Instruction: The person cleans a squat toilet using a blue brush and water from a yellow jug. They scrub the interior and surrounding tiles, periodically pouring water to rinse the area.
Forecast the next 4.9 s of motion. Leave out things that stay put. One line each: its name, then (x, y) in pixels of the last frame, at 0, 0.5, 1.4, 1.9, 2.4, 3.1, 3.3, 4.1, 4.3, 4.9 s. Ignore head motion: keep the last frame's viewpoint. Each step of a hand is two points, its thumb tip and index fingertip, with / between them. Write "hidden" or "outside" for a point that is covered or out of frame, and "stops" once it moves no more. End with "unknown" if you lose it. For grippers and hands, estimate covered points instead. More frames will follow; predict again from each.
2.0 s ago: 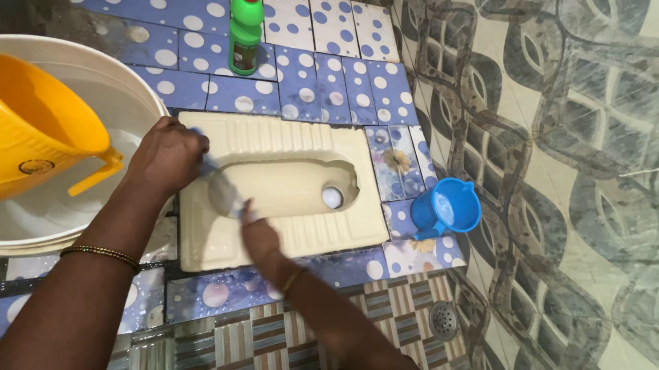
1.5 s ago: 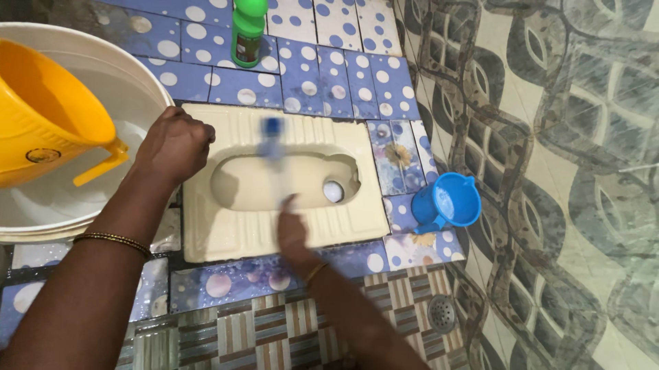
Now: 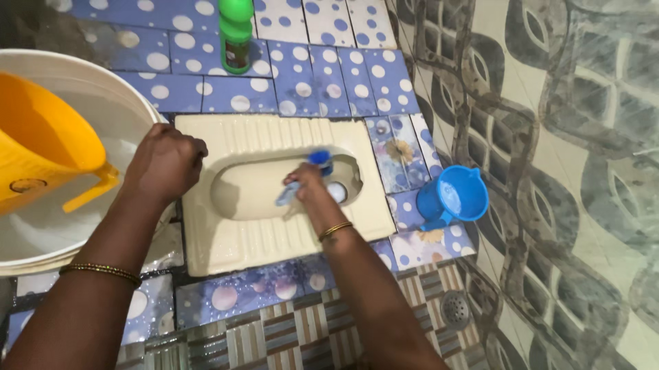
blue toilet brush: (305, 177) (322, 184) (240, 228) (373, 217) (348, 232) (293, 172) (247, 185) (252, 179) (339, 171) (221, 205)
right hand: (291, 170)/(291, 172) (308, 175)/(306, 176) (245, 240)/(248, 223) (407, 247)/(387, 223) (374, 257)/(377, 265) (298, 201)/(301, 180) (276, 218)/(266, 193) (276, 212)/(266, 186) (341, 204)/(345, 180) (240, 245)/(232, 216)

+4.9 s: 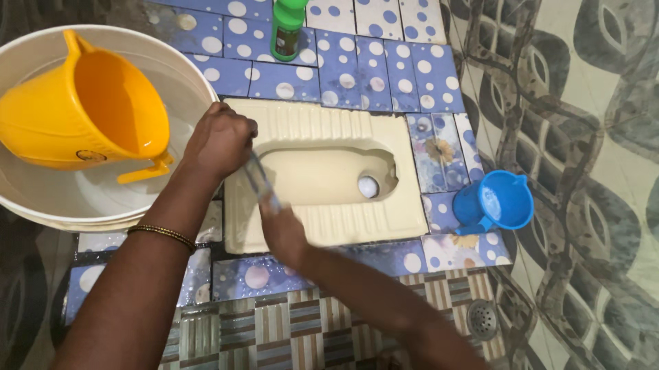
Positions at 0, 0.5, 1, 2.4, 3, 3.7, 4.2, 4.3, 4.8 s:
blue toilet brush: (263, 187) (272, 184) (379, 160) (327, 164) (359, 154) (355, 169) (351, 168) (355, 181) (349, 179)
right hand: (277, 227)/(272, 199) (282, 218)/(278, 187) (372, 190)/(382, 167) (339, 194)/(340, 170) (360, 194)/(366, 160) (357, 206)/(361, 174) (351, 207)/(357, 175) (353, 216)/(361, 184) (350, 211)/(355, 183)

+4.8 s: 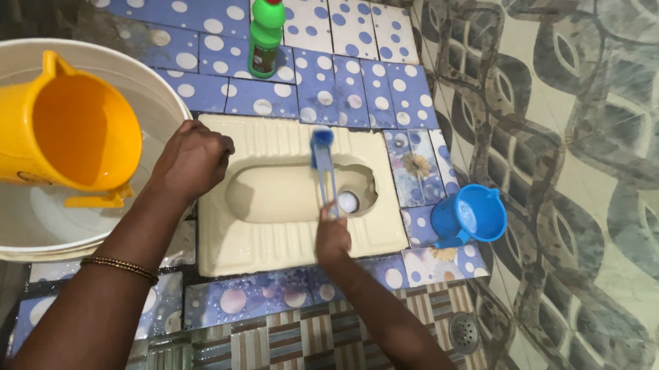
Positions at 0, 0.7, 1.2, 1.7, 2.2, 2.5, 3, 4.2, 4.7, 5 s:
blue toilet brush: (328, 193) (267, 185) (296, 176) (380, 177) (283, 180) (359, 182) (351, 198) (236, 197) (376, 189) (249, 189)
right hand: (330, 226)/(334, 197) (286, 212)/(280, 187) (292, 205)/(300, 182) (352, 204)/(359, 178) (299, 210)/(291, 185) (343, 210)/(349, 191) (348, 231)/(355, 205) (257, 234)/(255, 204) (361, 219)/(373, 197) (272, 225)/(265, 197)

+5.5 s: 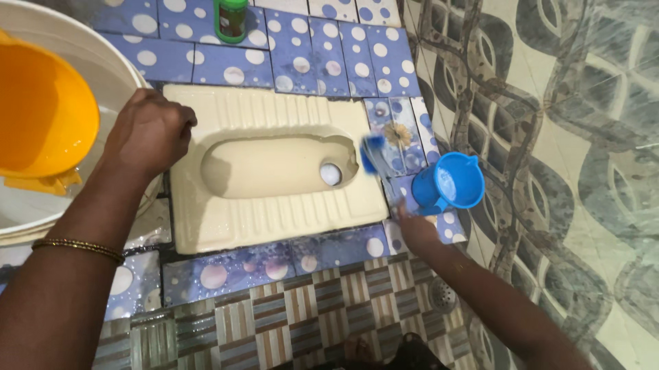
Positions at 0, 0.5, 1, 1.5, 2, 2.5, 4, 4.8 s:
blue toilet brush: (389, 190) (378, 167) (405, 204) (315, 217) (387, 228) (267, 233) (247, 217) (273, 210)
white plastic bucket: (65, 129) (65, 129) (65, 129) (65, 129) (65, 129) (65, 129) (65, 129) (34, 46)
yellow plastic jug: (43, 111) (43, 111) (43, 111) (43, 111) (43, 111) (43, 111) (43, 111) (9, 14)
left hand: (182, 127)/(187, 124) (177, 134)/(183, 129) (184, 123)/(188, 120) (167, 134)/(170, 124) (176, 135)/(179, 128) (173, 132)/(172, 128) (147, 173)/(110, 135) (134, 97)/(95, 84)
right hand: (410, 225)/(405, 199) (389, 207)/(387, 181) (421, 242)/(423, 220) (333, 227)/(328, 213) (386, 237)/(396, 230) (274, 243)/(289, 232) (249, 243)/(263, 248) (269, 221)/(279, 234)

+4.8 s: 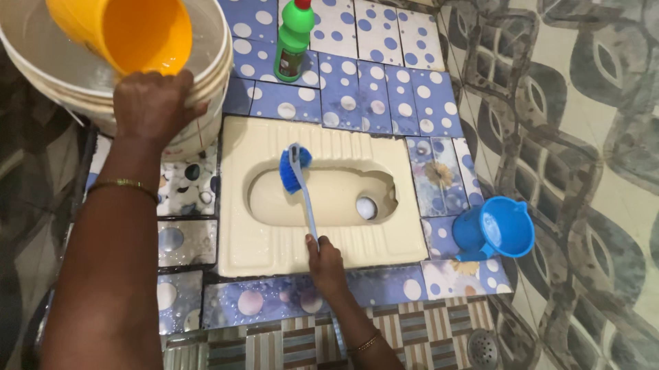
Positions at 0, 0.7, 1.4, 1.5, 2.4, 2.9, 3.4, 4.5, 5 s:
blue toilet brush: (312, 226) (284, 256) (274, 240) (286, 266) (279, 237) (272, 239) (265, 155) (279, 270) (271, 168)
white plastic bucket: (129, 62) (152, 66) (157, 75) (160, 79) (152, 82) (159, 81) (156, 84) stops
yellow plastic jug: (129, 31) (111, 41) (155, 34) stops
left hand: (206, 108)/(178, 95) (168, 114)/(133, 80) (205, 95)/(174, 81) (206, 94)/(175, 83) (196, 91)/(164, 80) (203, 98)/(169, 84) (200, 100)/(165, 79) (200, 99)/(170, 84) (200, 98)/(168, 92)
right hand: (309, 237)/(315, 251) (312, 289)/(299, 260) (295, 266)/(292, 248) (312, 285)/(306, 267) (304, 268)/(296, 243) (283, 258)/(288, 241) (274, 183)/(281, 169) (302, 290)/(298, 270) (289, 197)/(293, 176)

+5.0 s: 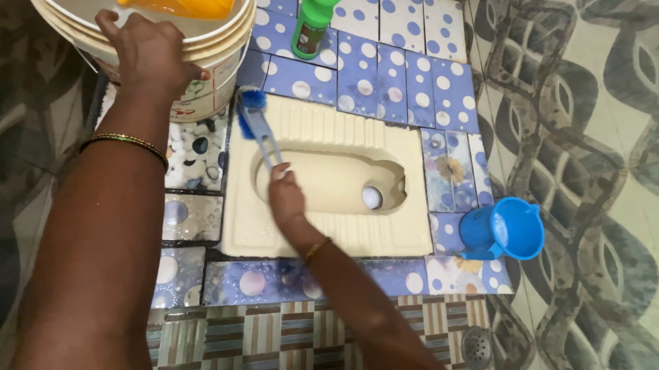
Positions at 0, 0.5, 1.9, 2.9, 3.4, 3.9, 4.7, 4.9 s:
blue toilet brush: (271, 154) (392, 173) (325, 217) (348, 233) (353, 251) (359, 237) (347, 256) (367, 251)
white plastic bucket: (152, 46) (149, 45) (123, 14) (139, 30) stops
left hand: (203, 72)/(169, 62) (201, 74)/(168, 64) (194, 78)/(157, 60) (355, 208)/(352, 222) (372, 235)/(364, 234) (373, 221)/(374, 221) (369, 245)/(367, 240) (383, 233)/(376, 232)
right hand: (287, 186)/(292, 166) (376, 197)/(392, 188) (317, 226)/(323, 216) (351, 233)/(346, 226) (479, 203)/(474, 204) (446, 216)/(430, 212) (472, 225)/(465, 226) (458, 221)/(446, 223)

